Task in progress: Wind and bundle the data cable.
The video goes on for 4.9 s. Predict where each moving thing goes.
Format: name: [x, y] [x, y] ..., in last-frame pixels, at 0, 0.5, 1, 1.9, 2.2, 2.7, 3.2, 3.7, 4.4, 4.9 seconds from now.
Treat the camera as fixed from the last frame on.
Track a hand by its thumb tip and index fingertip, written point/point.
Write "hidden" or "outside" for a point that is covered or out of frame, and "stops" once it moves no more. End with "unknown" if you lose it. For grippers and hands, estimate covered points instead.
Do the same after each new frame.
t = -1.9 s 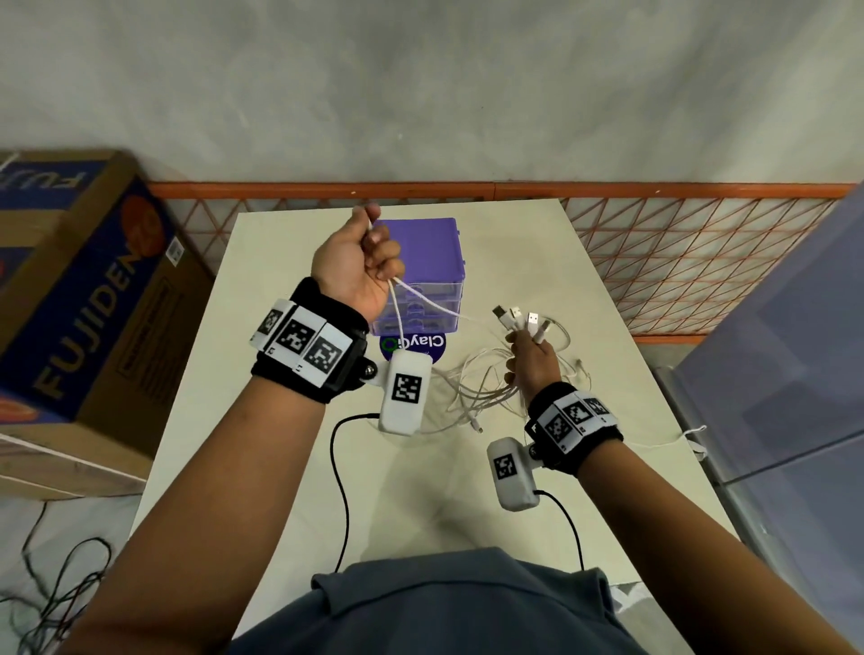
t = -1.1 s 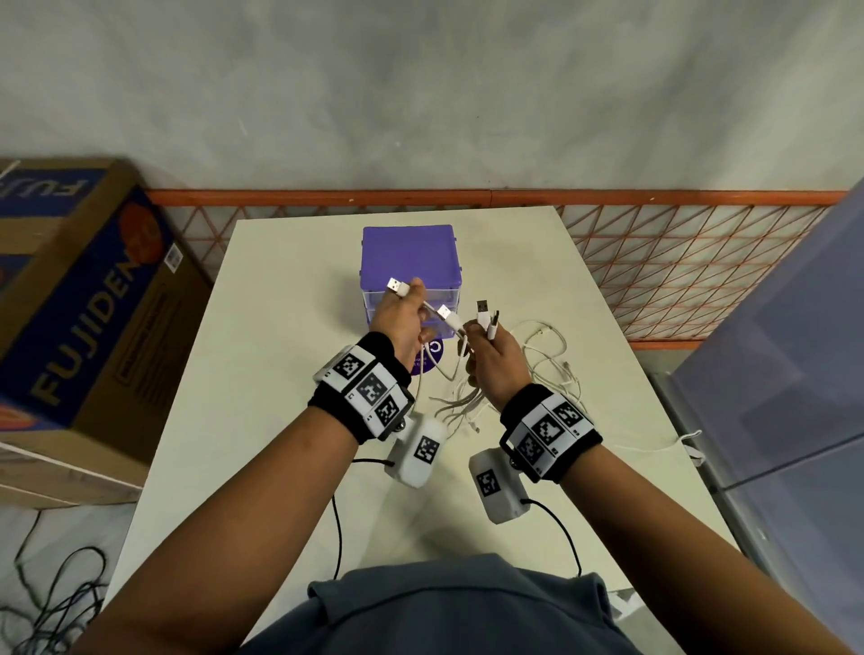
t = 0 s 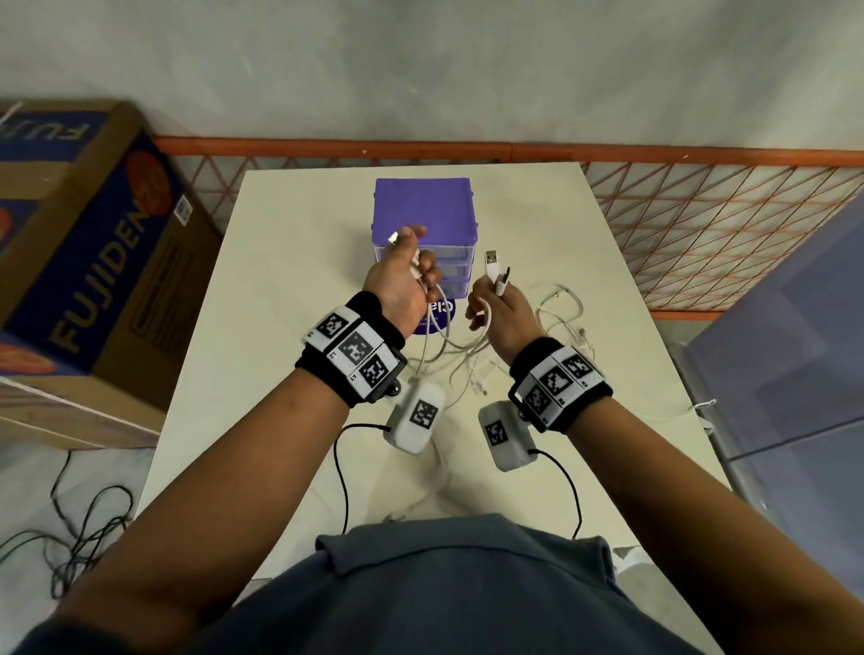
bunch of white data cables: [466, 344] [475, 365] [470, 366] [480, 363] [481, 371] [486, 373] [450, 350] [428, 251] [434, 275] [501, 348]
left hand: [404, 231]/[428, 238] [321, 235]/[341, 236] [413, 253]/[438, 270] [445, 344]/[442, 324] [456, 501]/[463, 481] [421, 461]/[422, 455] [448, 276]/[430, 266] [448, 236]/[464, 252] [341, 266]/[377, 290] [463, 301]/[471, 278]
right hand: [479, 284]/[475, 299] [548, 302]/[535, 316] [463, 270]/[453, 275] [489, 282]/[480, 284] [491, 303]/[482, 303] [491, 323]/[480, 332] [445, 280]/[429, 287] [438, 267]/[439, 242] [491, 294]/[489, 316] [459, 295]/[456, 291]

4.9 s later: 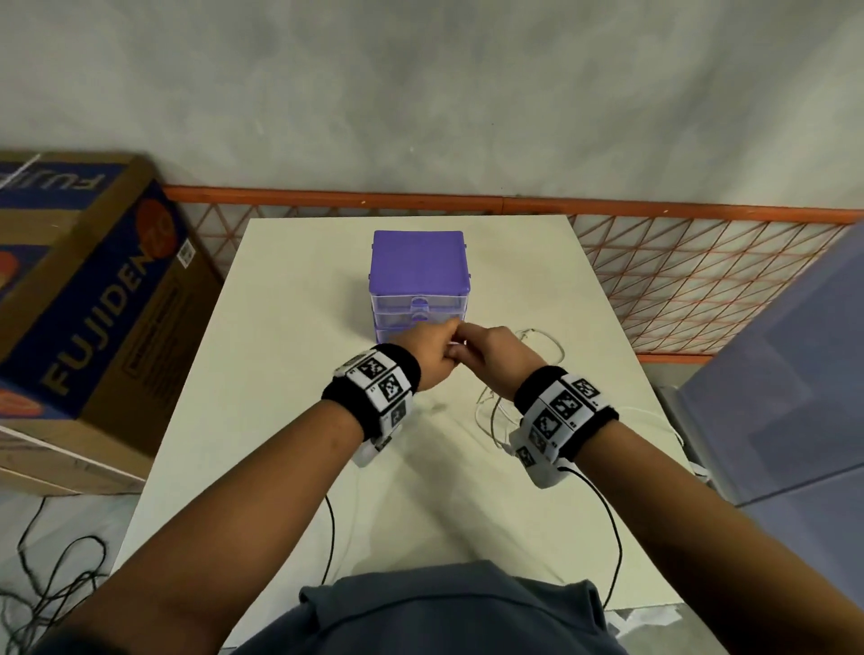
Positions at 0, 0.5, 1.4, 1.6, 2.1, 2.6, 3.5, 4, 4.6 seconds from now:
bunch of white data cables: [493, 398] [447, 308] [442, 315] [434, 314] [437, 326] [429, 332] [429, 333] [424, 340] [422, 348]
left hand: [456, 352]/[463, 329] [373, 280]/[382, 271] [371, 271]/[387, 263] [333, 258]/[347, 244] [316, 264]/[322, 254] [368, 274]/[383, 261] [324, 275]/[332, 265] [369, 290]/[380, 280] [331, 293]/[345, 285]
right hand: [452, 346]/[449, 341] [498, 347]/[504, 358] [499, 373]/[501, 368] [542, 376]/[544, 379] [550, 381]/[552, 384] [496, 373]/[463, 369] [501, 371]/[494, 375] [471, 384]/[466, 390] [562, 395]/[555, 385]

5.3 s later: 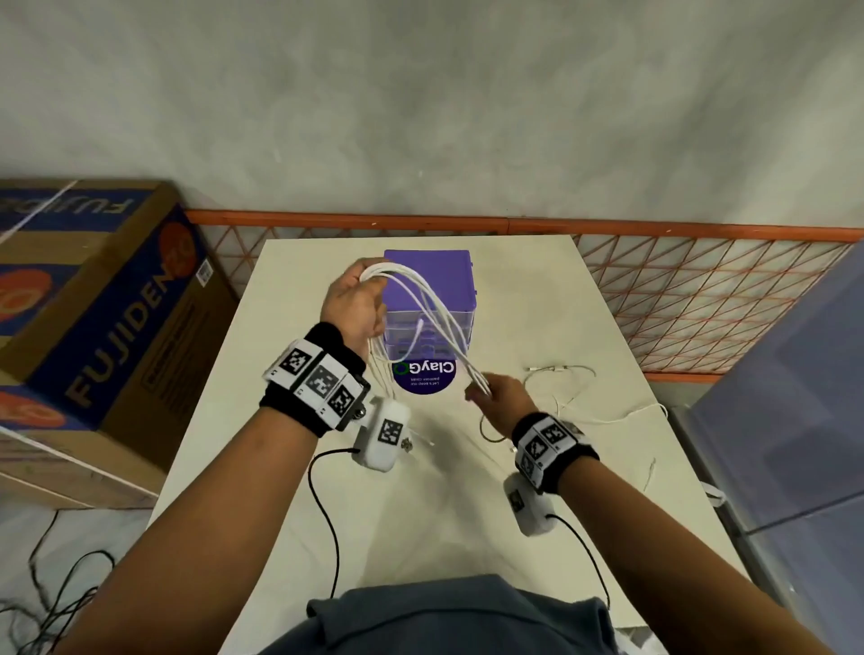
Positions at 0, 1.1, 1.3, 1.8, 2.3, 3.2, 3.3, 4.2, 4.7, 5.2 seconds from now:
bunch of white data cables: [439, 317] [439, 353] [436, 347] [422, 349] [416, 330] [421, 334] [418, 339] [463, 376] [463, 378] [461, 418]
left hand: [378, 285]/[393, 273] [326, 296]/[342, 286] [313, 288]/[326, 277] [334, 283]/[350, 279] [372, 273]/[393, 275] [322, 291]/[342, 289] [323, 293]/[342, 290] [443, 351]/[437, 362] [437, 358]/[438, 360] [449, 374]/[455, 369]
right hand: [469, 390]/[465, 399] [536, 386]/[528, 397] [546, 392]/[541, 407] [526, 365]/[522, 349] [444, 397]/[445, 375] [517, 348]/[521, 357] [534, 383]/[538, 393] [472, 339]/[461, 344] [480, 325]/[461, 303] [446, 376]/[437, 356]

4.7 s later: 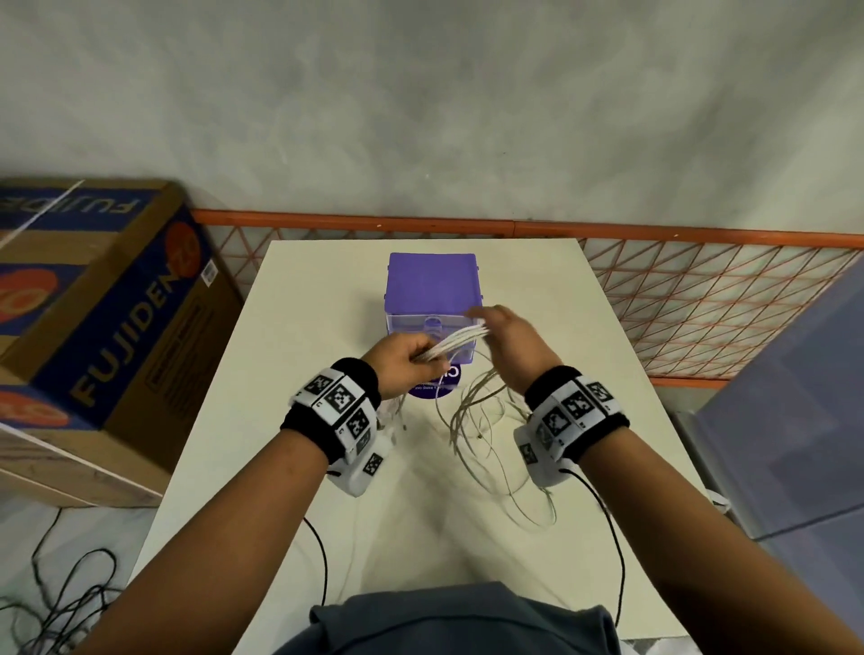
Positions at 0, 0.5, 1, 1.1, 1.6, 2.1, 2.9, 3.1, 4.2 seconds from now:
bunch of white data cables: [470, 385] [467, 425] [475, 409] [474, 410] [468, 408] [467, 398] [461, 383] [466, 383] [465, 391]
left hand: [444, 364]/[445, 366] [455, 381]/[461, 376] [424, 355]/[431, 341] [418, 348]/[429, 340] [407, 336]/[409, 332] [409, 306]/[417, 312] [419, 297]/[432, 298] [424, 285]/[434, 286] [438, 295]/[449, 297]
right hand: [487, 331]/[468, 309] [452, 382]/[443, 361] [475, 355]/[469, 366] [471, 358]/[462, 367] [474, 342]/[469, 354] [472, 342]/[459, 349] [448, 344]/[446, 360] [465, 335]/[460, 351] [451, 345]/[454, 364]

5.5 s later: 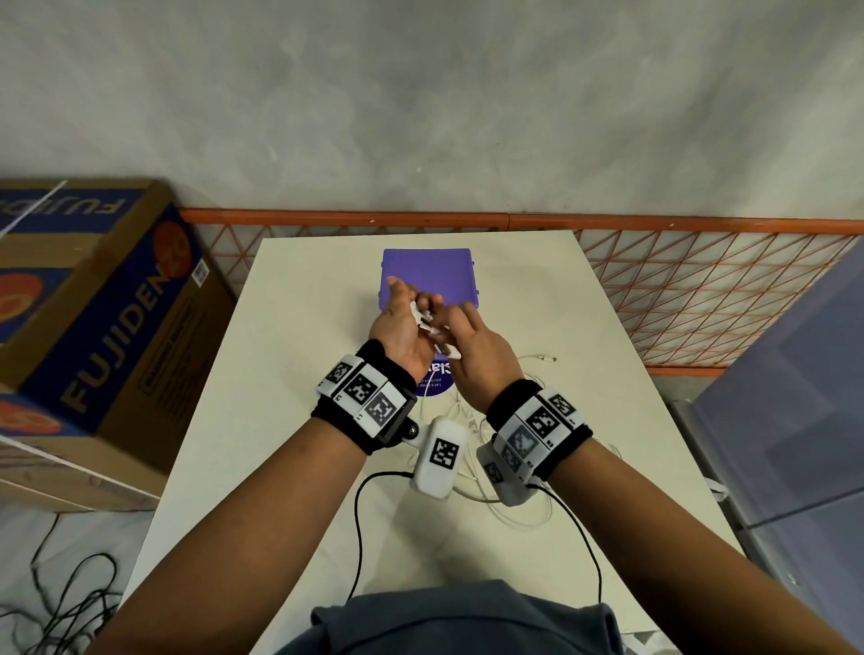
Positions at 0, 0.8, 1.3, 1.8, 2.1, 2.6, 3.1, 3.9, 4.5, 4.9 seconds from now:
bunch of white data cables: [459, 405] [463, 407] [460, 415] [461, 412] [459, 409] [470, 410] [468, 403] [443, 403] [432, 373] [433, 377]
left hand: [390, 272]/[419, 291] [443, 295]/[444, 301] [476, 312]/[463, 305] [412, 286]/[413, 287] [427, 318]/[413, 285] [455, 361]/[448, 354] [457, 328]/[470, 332] [377, 293]/[397, 313] [415, 322]/[434, 376] [458, 384]/[455, 381]
right hand: [449, 350]/[434, 320] [446, 312]/[452, 319] [444, 321]/[454, 319] [427, 326]/[437, 330] [439, 331]/[447, 363] [457, 351]/[474, 377] [470, 329]/[456, 349] [452, 394]/[456, 419] [446, 354]/[443, 366] [451, 338]/[452, 346]

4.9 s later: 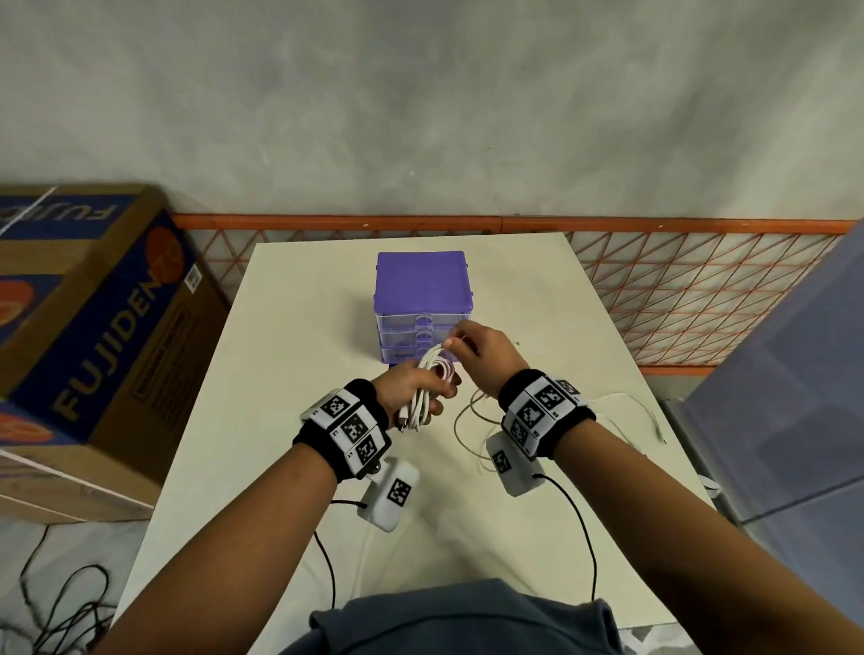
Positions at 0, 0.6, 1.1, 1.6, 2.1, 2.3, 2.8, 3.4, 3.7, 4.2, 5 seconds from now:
bunch of white data cables: [429, 378] [429, 368] [422, 374] [419, 368] [404, 384] [409, 383] [403, 379] [403, 352] [409, 361] [422, 336] [436, 377]
left hand: [455, 384]/[451, 381] [425, 337]/[444, 341] [393, 314]/[404, 322] [360, 299]/[371, 305] [341, 301]/[351, 306] [354, 299]/[367, 304] [358, 301]/[370, 306] [324, 274]/[339, 277] [340, 275]/[355, 279] [396, 281]/[413, 284] [462, 329]/[466, 370]
right hand: [446, 339]/[448, 347] [439, 355]/[433, 377] [450, 394]/[447, 399] [482, 403]/[474, 398] [504, 410]/[497, 411] [481, 410]/[475, 415] [475, 406]/[460, 413] [489, 395]/[486, 406] [509, 416]/[498, 402] [420, 379]/[429, 391] [430, 352]/[446, 340]

